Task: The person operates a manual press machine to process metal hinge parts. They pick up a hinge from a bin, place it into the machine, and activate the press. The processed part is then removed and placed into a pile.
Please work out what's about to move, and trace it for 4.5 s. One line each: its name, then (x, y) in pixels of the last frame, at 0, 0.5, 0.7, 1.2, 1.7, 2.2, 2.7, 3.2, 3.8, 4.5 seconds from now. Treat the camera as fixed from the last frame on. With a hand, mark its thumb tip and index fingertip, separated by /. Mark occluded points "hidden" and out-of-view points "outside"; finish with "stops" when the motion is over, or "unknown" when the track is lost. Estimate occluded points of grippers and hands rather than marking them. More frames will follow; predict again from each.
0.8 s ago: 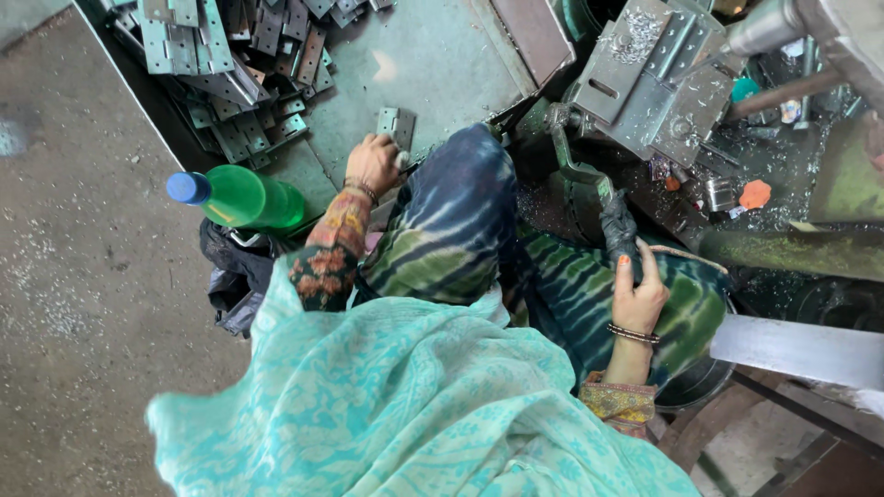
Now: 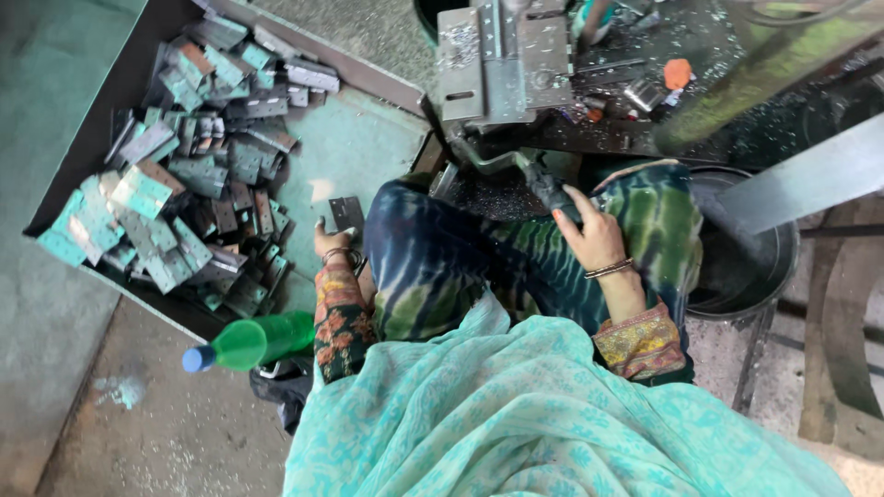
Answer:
steel hinge with holes: (338, 215) (431, 55) (494, 85) (491, 90) (484, 79) (485, 72) (486, 58) (489, 56) (493, 75) hidden
press lever with black wrapped grip: (540, 182) (543, 179) (547, 183) (534, 184) (537, 218) (541, 223) (540, 223) (545, 214) (540, 203) (532, 187)
left hand: (353, 223)/(319, 208) (429, 85)/(434, 60) (501, 140)/(525, 109) (491, 123)/(486, 117) (489, 120)/(487, 112) (493, 109)/(490, 99) (491, 101)/(488, 89) (498, 92)/(493, 83) (494, 118)/(491, 111) (484, 128)/(486, 113)
right hand: (557, 212)/(566, 185) (553, 217)/(564, 186) (556, 215)/(566, 183) (547, 221)/(562, 194) (542, 253)/(564, 231) (538, 254)/(561, 231) (544, 256)/(567, 232) (555, 251)/(577, 231) (550, 234)/(572, 216) (549, 208)/(563, 181)

